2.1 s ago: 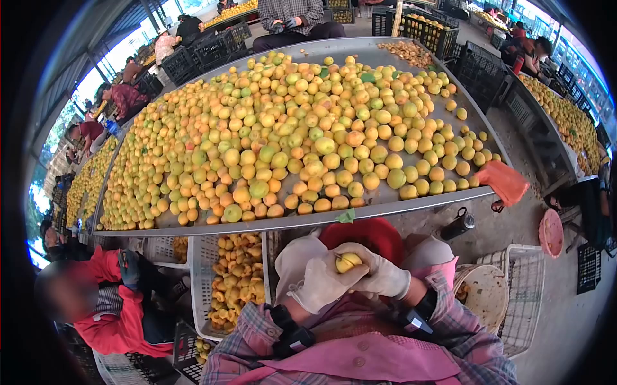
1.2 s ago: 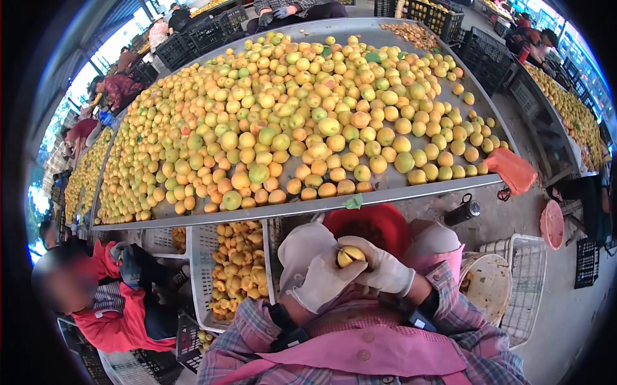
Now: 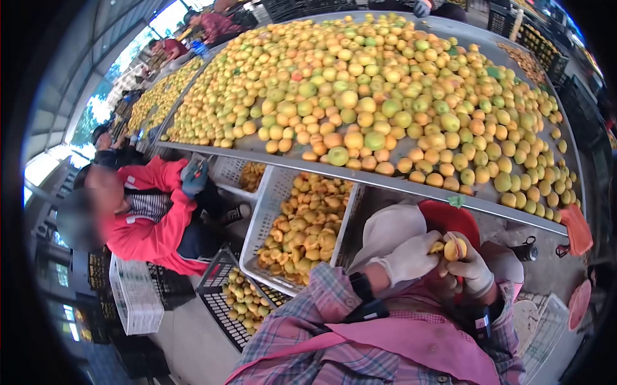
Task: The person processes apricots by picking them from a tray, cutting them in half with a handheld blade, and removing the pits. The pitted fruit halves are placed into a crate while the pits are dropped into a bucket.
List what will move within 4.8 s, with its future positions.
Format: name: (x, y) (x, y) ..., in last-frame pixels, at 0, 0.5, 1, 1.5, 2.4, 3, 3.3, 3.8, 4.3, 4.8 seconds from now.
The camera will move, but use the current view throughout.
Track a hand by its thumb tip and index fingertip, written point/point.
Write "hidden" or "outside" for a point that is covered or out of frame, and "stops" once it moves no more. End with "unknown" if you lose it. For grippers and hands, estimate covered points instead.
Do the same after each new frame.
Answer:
red-handled curved pitting knife: (451, 252) (451, 264) (466, 272) (482, 263) (476, 228) (462, 235) (471, 224) (449, 178) (438, 204) (472, 213)
split yellow-orange apricot: (451, 249) (443, 248) (302, 254) (351, 240) (455, 234) (449, 227) (431, 216) (407, 214) (422, 221) (426, 220)
left hand: (435, 256)/(441, 243) (445, 259)/(450, 249) (317, 251)/(311, 246) (359, 248)/(361, 226) (456, 245)/(467, 218) (455, 240)/(455, 217) (426, 212)/(436, 206) (417, 222)/(421, 212) (430, 229)/(433, 209) (432, 234)/(436, 216)
right hand: (452, 270)/(445, 238) (443, 268)/(442, 227) (474, 258)/(457, 249) (478, 259)/(468, 262) (466, 229)/(460, 227) (451, 237)/(448, 226) (461, 223)/(457, 215) (427, 191)/(426, 179) (427, 218)/(434, 206) (461, 213)/(456, 212)

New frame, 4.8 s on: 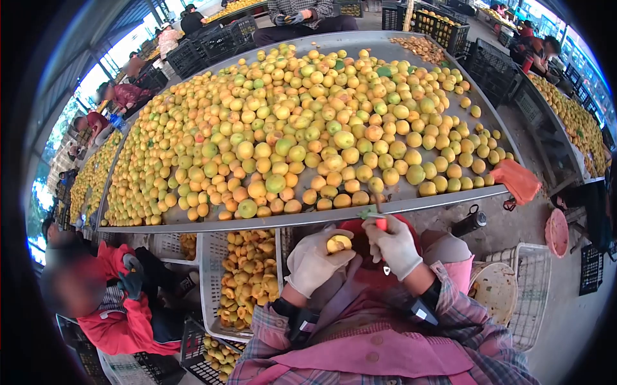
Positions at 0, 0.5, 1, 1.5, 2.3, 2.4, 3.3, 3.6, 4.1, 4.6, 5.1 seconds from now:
red-handled curved pitting knife: (381, 222) (398, 221) (352, 222) (357, 229) (398, 217) (390, 216) (364, 232) (373, 213) (378, 208) (400, 200) (357, 234)
split yellow-orange apricot: (338, 244) (338, 245) (334, 245) (346, 248) (347, 249) (347, 249) (350, 257) (350, 259) (355, 259) (344, 247) (348, 235)
left hand: (349, 254)/(347, 237) (353, 253)/(346, 242) (354, 249)/(345, 237) (359, 260)/(355, 238) (364, 261)/(357, 246) (364, 260)/(357, 248) (365, 270)/(363, 256) (364, 275)/(360, 262) (366, 277)/(362, 260) (360, 264)/(356, 243) (350, 236)/(348, 234)
right hand: (368, 227)/(365, 227) (380, 211)/(375, 225) (339, 229)/(338, 224) (348, 247)/(345, 234) (366, 220)/(376, 232) (361, 220)/(371, 229) (335, 237)/(333, 239) (349, 216)/(362, 235) (366, 196)/(371, 224) (395, 185)/(391, 208) (351, 243)/(355, 231)

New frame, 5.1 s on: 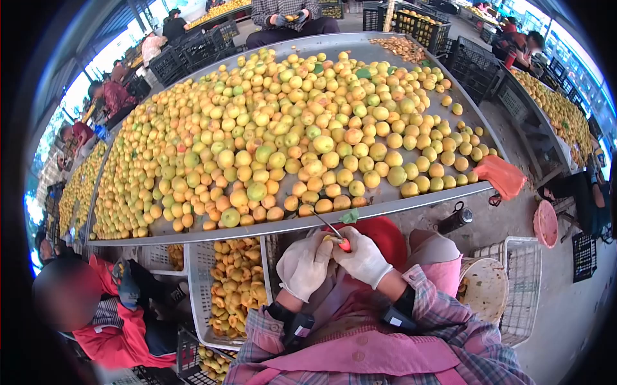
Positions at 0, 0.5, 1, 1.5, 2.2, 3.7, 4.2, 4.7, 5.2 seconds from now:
red-handled curved pitting knife: (339, 239) (356, 236) (371, 246) (415, 190) (399, 149) (397, 166) (352, 132) (367, 192) (362, 233)
split yellow-orange apricot: (330, 241) (338, 244) (353, 254) hidden hidden hidden hidden hidden hidden
yellow apricot: hidden hidden hidden hidden hidden hidden (352, 139) (348, 197) (345, 237)
whole greenish-yellow apricot: hidden hidden hidden hidden (392, 157) (381, 192) stops
left hand: (331, 241)/(329, 239) (343, 245)/(339, 234) (353, 253)/(354, 240) (247, 277)/(242, 272) (290, 243)/(290, 238) (326, 226)/(342, 220) (314, 226)/(334, 221) (329, 227)/(327, 207) (350, 252)/(340, 220)
right hand: (334, 248)/(337, 236) (346, 250)/(343, 242) (361, 248)/(357, 253) (403, 199)/(400, 199) (393, 159)/(399, 154) (389, 176)/(391, 167) (346, 140)/(354, 126) (354, 187)/(351, 197) (357, 227)/(345, 242)

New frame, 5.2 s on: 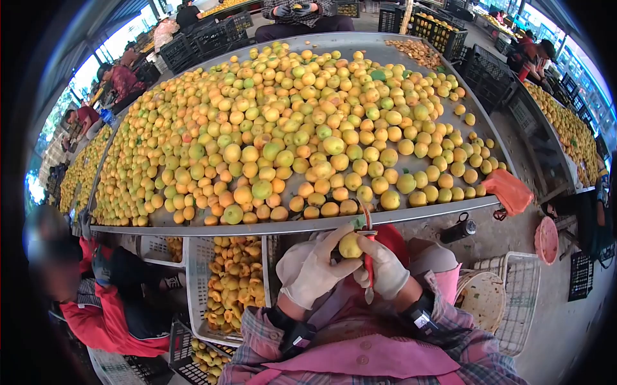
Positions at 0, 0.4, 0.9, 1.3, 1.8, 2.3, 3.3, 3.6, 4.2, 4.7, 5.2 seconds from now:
red-handled curved pitting knife: (368, 243) (368, 241) (349, 250) (350, 251) (350, 252) (354, 252) (357, 256) (355, 253) (357, 252) (365, 265) (370, 281)
yellow apricot: (351, 245) (331, 246) (333, 243) (336, 244) (334, 243) (337, 243) (340, 244) (340, 240) (338, 241) (350, 257) (353, 274)
left hand: (355, 261)/(348, 227) (341, 255)/(336, 238) (336, 250)/(337, 240) (334, 248)/(343, 237) (337, 250)/(339, 238) (342, 256)/(336, 235) (350, 257)/(341, 235) (350, 251)/(342, 232) (347, 253)/(336, 233) (358, 263)/(350, 252) (368, 281)/(358, 263)
right hand: (364, 237)/(350, 250) (363, 244)/(354, 243) (351, 261)/(349, 257) (350, 261)/(355, 253) (349, 263)/(350, 254) (353, 261)/(352, 251) (356, 264)/(357, 251) (352, 264)/(355, 252) (352, 263)/(356, 250) (349, 275)/(342, 238) (352, 292)/(340, 262)

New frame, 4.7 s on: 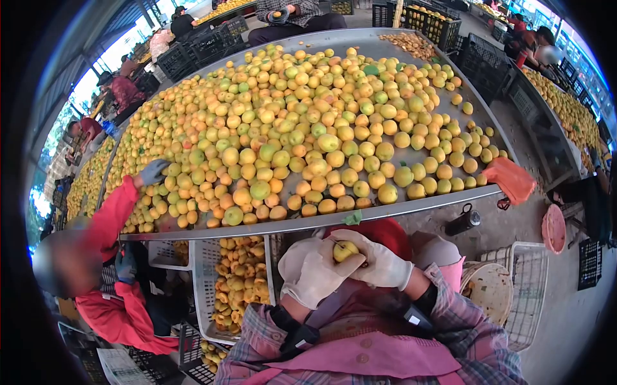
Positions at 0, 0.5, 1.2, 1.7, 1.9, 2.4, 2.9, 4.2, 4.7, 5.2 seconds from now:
red-handled curved pitting knife: (361, 260) (365, 276) (361, 271) (366, 264) (368, 265) (365, 265) (362, 264) (366, 270) (375, 260) (449, 227)
yellow apricot: (345, 252) (347, 270) (347, 267) (351, 254) (349, 256) (347, 255) (345, 250) (351, 262) (334, 260) (345, 267)
left hand: (353, 258)/(346, 247) (362, 276)/(352, 258) (362, 274)/(348, 260) (363, 269)/(356, 247) (361, 271)/(352, 241) (349, 265)/(354, 246) (357, 263)/(348, 243) (362, 271)/(353, 259) (335, 268)/(341, 250) (345, 276)/(358, 248)
right hand: (345, 271)/(336, 233) (348, 287)/(334, 258) (351, 286)/(337, 254) (352, 274)/(347, 229) (355, 281)/(349, 238) (342, 276)/(343, 230) (347, 270)/(345, 228) (352, 286)/(340, 247) (366, 273)/(359, 270) (427, 210)/(418, 222)

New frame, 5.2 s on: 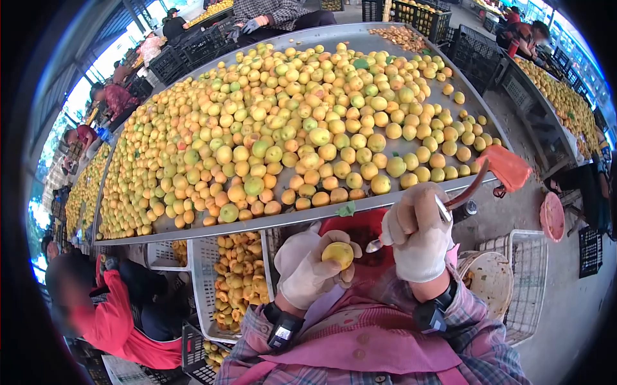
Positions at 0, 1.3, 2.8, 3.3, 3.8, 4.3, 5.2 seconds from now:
red-handled curved pitting knife: (439, 210) (416, 206) (447, 204) (433, 225) (395, 259) (437, 218) (356, 236)
yellow apricot: (337, 256) (359, 262) (363, 267) (367, 275) (356, 270) (354, 250) (335, 247)
left hand: (338, 265)/(350, 237) (366, 269)/(364, 248) (379, 257)/(372, 248) (377, 270)/(376, 253) (373, 276)/(367, 249) (354, 251)/(357, 233) (309, 228)/(330, 229)
right hand: (415, 194)/(407, 207) (391, 192)/(378, 205) (439, 184)/(417, 210) (400, 207)/(395, 236) (359, 262)/(359, 256) (411, 200)/(404, 203) (332, 246)/(333, 235)

